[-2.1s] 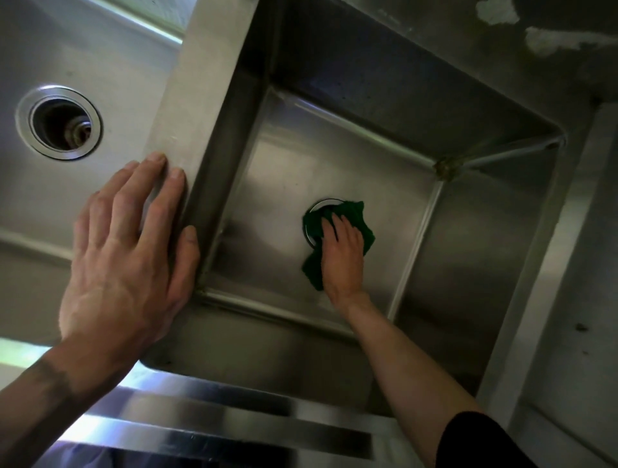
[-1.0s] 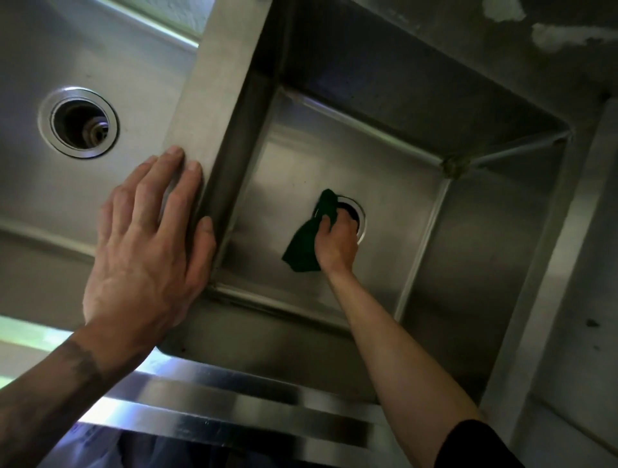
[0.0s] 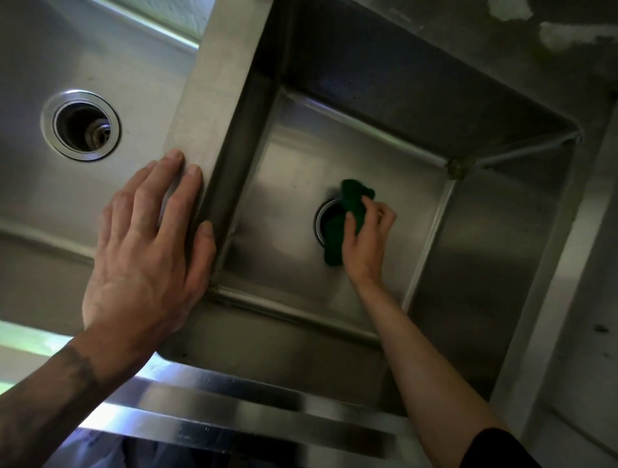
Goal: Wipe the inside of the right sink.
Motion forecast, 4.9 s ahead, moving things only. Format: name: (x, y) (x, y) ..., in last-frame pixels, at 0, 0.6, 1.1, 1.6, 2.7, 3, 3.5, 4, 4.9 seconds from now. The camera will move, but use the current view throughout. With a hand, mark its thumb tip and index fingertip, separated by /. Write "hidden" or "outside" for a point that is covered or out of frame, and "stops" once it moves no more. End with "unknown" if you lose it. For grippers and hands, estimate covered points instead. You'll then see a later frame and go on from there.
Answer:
dark green cleaning cloth: (346, 220) (338, 227) (336, 230) (356, 239) (325, 174) (268, 118) (262, 116) (268, 90) (266, 81)
left hand: (199, 222)/(182, 169) (199, 222)/(182, 170) (199, 221)/(184, 168) (200, 221)/(184, 167) (216, 149)/(212, 101) (213, 149)/(213, 104) (211, 150)/(214, 105) (213, 143)/(215, 106) (213, 151)/(215, 110)
right hand: (352, 217)/(363, 200) (348, 224)/(353, 208) (345, 234)/(348, 215) (373, 221)/(371, 212) (322, 185)/(337, 172) (278, 97)/(292, 101) (290, 90)/(282, 92) (281, 61)/(283, 54) (267, 83)/(275, 68)

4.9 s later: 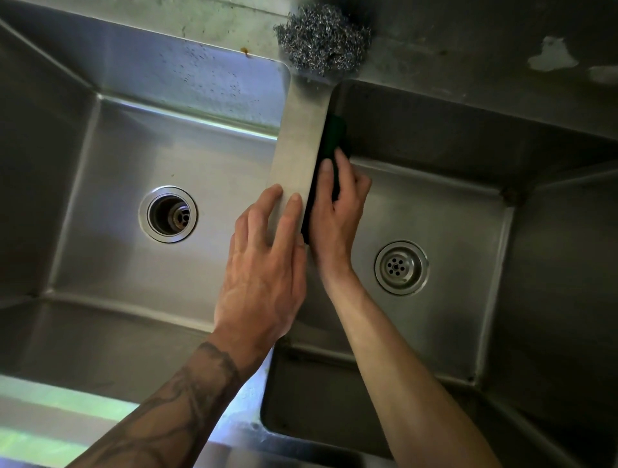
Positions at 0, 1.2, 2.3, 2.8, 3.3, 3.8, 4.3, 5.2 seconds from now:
dark green cleaning cloth: (323, 164) (318, 206) (304, 262) (302, 288) (308, 247) (313, 219) (297, 282) (296, 335)
left hand: (291, 238)/(287, 201) (286, 238)/(289, 199) (288, 237)/(288, 193) (289, 240)/(291, 201) (297, 235)/(293, 199) (295, 233)/(289, 204) (258, 309)/(250, 266) (259, 324)/(247, 279)
right hand: (325, 167)/(329, 151) (316, 218)/(315, 202) (306, 258)/(308, 243) (299, 274)/(305, 253) (309, 244)/(309, 224) (314, 208)/(310, 204) (298, 267)/(304, 250) (286, 322)/(291, 298)

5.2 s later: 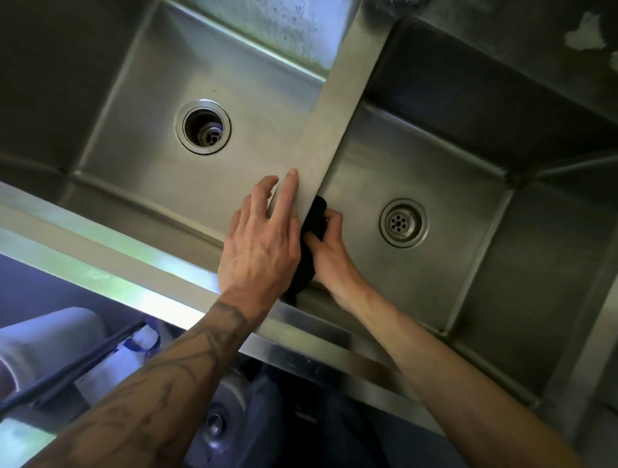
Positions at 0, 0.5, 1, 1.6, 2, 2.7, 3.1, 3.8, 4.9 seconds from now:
dark green cleaning cloth: (308, 246) (305, 272) (314, 289) (333, 301) (345, 308) (359, 311) (365, 313) (385, 326) (412, 338)
left hand: (290, 211)/(286, 172) (284, 213)/(278, 176) (299, 285)/(263, 260) stops
right hand: (302, 233)/(310, 213) (302, 254)/(296, 242) (312, 279)/(302, 272) (328, 291)/(316, 286) (336, 299)/(323, 292) (353, 299)/(342, 293) (360, 302)/(349, 296) (383, 313)/(367, 312) (410, 322)/(395, 325)

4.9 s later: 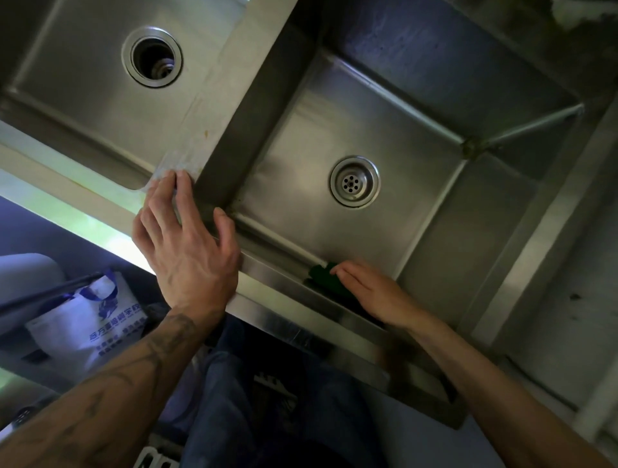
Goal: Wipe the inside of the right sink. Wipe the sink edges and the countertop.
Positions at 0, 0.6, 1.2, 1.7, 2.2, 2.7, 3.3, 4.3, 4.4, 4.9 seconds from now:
dark green cleaning cloth: (339, 289) (359, 296) (352, 296) (331, 283) (343, 255) (394, 238) (412, 275) (414, 269) (418, 270) (416, 265)
left hand: (213, 210)/(174, 174) (213, 211)/(174, 175) (215, 211)/(177, 175) (218, 215)/(181, 177) (334, 232)/(329, 213) (406, 256)/(387, 237) (411, 301)/(411, 278) (415, 296)/(415, 274) (417, 297)/(420, 277) (431, 267)/(425, 254)
right hand: (337, 272)/(326, 276) (361, 282)/(355, 286) (356, 278)/(351, 289) (332, 270)/(323, 270) (351, 243)/(348, 224) (426, 246)/(440, 232) (521, 270)/(556, 260) stops

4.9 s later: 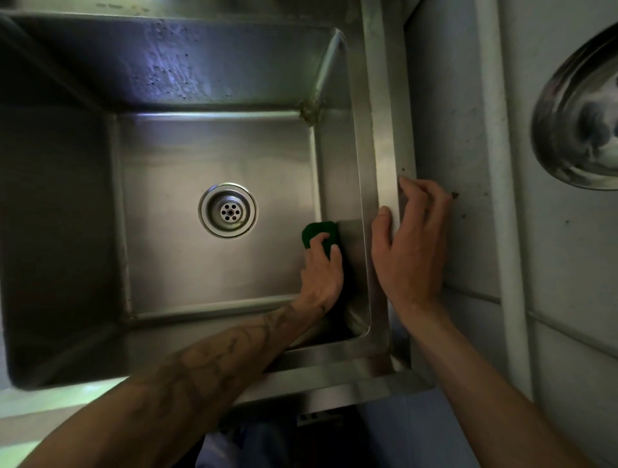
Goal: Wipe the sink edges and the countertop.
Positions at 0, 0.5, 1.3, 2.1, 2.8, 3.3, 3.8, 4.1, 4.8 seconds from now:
dark green cleaning cloth: (323, 251) (335, 231) (327, 214) (326, 189) (319, 186) (327, 156) (329, 106) (318, 140) (308, 117)
left hand: (334, 245)/(326, 234) (341, 223)/(341, 217) (336, 216)/(335, 205) (330, 181)/(330, 173) (324, 181)/(322, 171) (331, 156)/(331, 143) (335, 125)/(336, 111) (322, 136)/(322, 127) (315, 115)/(314, 106)

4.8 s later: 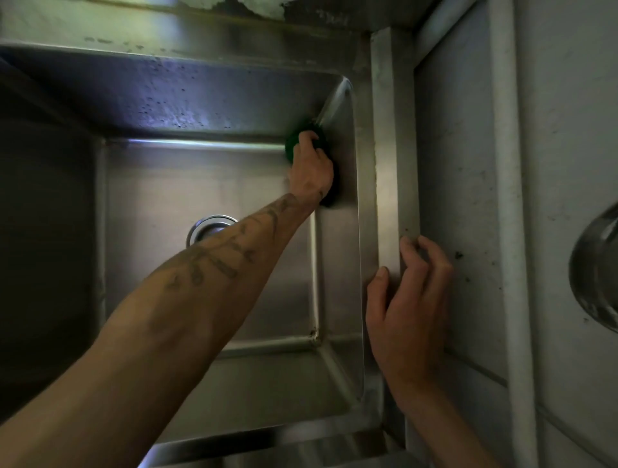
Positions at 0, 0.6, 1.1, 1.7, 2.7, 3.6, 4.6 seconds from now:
dark green cleaning cloth: (309, 154) (307, 158) (321, 132) (398, 130) (401, 158) (407, 266) (367, 431)
left hand: (316, 153)/(316, 143) (315, 157)/(318, 150) (328, 137)/(331, 126) (420, 138)/(416, 119) (421, 163)/(414, 135) (409, 274)/(406, 243) (282, 426)/(293, 373)
right hand: (385, 269)/(407, 243) (385, 269)/(408, 242) (385, 269)/(407, 242) (386, 271)/(406, 244) (399, 362)/(425, 342) (396, 395)/(421, 375) (385, 429)/(405, 396)

